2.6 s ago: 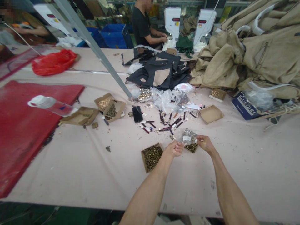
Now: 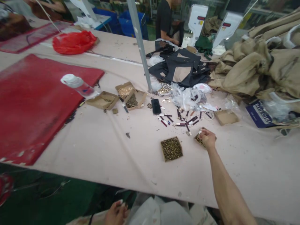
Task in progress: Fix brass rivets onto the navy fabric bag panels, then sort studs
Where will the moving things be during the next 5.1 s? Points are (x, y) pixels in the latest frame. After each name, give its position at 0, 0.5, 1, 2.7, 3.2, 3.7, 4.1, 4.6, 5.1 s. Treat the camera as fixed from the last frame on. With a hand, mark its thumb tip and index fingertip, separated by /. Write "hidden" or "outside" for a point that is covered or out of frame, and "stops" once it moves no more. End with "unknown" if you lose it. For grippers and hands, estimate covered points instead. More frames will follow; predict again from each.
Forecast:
cardboard box of bright brass studs: (202, 139) (202, 139) (201, 136) (194, 146) (194, 146) (194, 146) (194, 146) (194, 146) hidden
handful of small dark rivets: (128, 135) (128, 135) (128, 135) (128, 135) (128, 135) (128, 135) (121, 145) (119, 155) (117, 166)
right hand: (199, 133)/(199, 132) (182, 143)/(180, 144) (205, 134)/(204, 135) unknown

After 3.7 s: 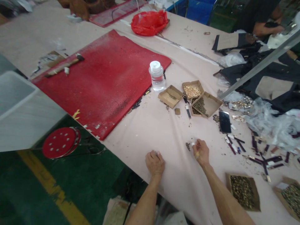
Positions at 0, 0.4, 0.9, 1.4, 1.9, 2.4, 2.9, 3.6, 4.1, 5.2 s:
handful of small dark rivets: (188, 146) (186, 145) (184, 156) (182, 170) (180, 183) hidden hidden (170, 205) hidden (171, 203)
left hand: (158, 153)/(155, 151) (157, 158)/(153, 154) (149, 189)/(147, 189) (173, 206)/(179, 212) (175, 199)/(181, 214) (171, 194)/(176, 205) (171, 200)/(174, 203) (172, 201)/(179, 213) (173, 198)/(172, 204) (172, 197)/(176, 202)
right hand: (194, 144)/(196, 141) (191, 148)/(190, 139) (189, 162)/(185, 153) (185, 193)/(178, 187) (185, 186)/(178, 179) (176, 224)/(165, 217) outside (175, 198)/(167, 193) outside outside

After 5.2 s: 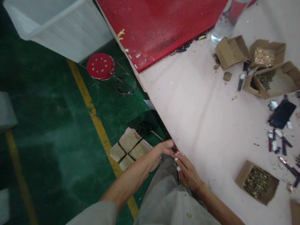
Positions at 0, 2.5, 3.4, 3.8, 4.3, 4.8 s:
handful of small dark rivets: (174, 149) (174, 149) (174, 149) (173, 151) (159, 144) (246, 80)
left hand: (179, 144)/(182, 149) (180, 143)/(183, 150) (180, 143)/(183, 151) (180, 143)/(183, 149) (166, 140)/(162, 146) (258, 67)/(252, 72)
right hand: (179, 171)/(174, 161) (176, 173)/(170, 159) (184, 171)/(184, 158) (181, 172)/(180, 159) (227, 138)/(237, 132) (230, 131)/(238, 126)

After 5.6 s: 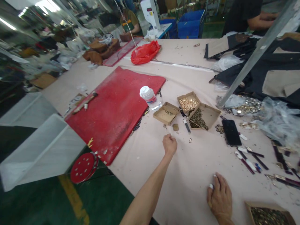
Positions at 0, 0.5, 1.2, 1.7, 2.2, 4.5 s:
left hand: (173, 137)/(173, 134) (164, 126)/(163, 124) (163, 127)/(161, 128) (151, 120)/(152, 118) (164, 127)/(166, 125) unknown
right hand: (210, 187)/(215, 175) (208, 189)/(213, 178) (208, 189)/(213, 178) (208, 189)/(214, 178) (208, 188)/(213, 177) (208, 181)/(214, 172)

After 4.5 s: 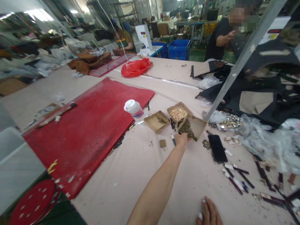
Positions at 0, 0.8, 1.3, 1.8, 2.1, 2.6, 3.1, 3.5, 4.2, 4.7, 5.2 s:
nearly empty cardboard tray: (157, 121) (161, 115) (163, 112) stops
cardboard box of shiny gold caps: (179, 113) (179, 107) (180, 105) stops
black smartphone: (217, 148) (217, 148) (217, 148) (217, 148) (217, 148) (226, 136) stops
bunch of dark strap tabs with metal ends: (279, 194) (279, 194) (279, 194) (279, 194) (279, 194) (279, 194) (279, 194) (287, 181) (284, 189) (292, 174) (282, 171)
right hand: (201, 215)/(206, 203) (201, 212)/(205, 198) (202, 220)/(207, 205) (204, 219)/(208, 203) (207, 211)/(209, 196) (211, 210)/(213, 193) (263, 214)/(261, 197) (282, 176)/(278, 164) outside/(287, 161) (278, 172)/(296, 170) (254, 195)/(242, 180)

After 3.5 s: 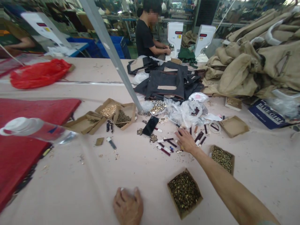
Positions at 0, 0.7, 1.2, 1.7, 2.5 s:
bunch of dark strap tabs with metal ends: (193, 140) (191, 146) (190, 135) (177, 136) (177, 137)
right hand: (181, 139)/(179, 132) (192, 132)/(186, 128) (182, 137)/(190, 132) (164, 163)/(156, 156) (184, 145)/(182, 143)

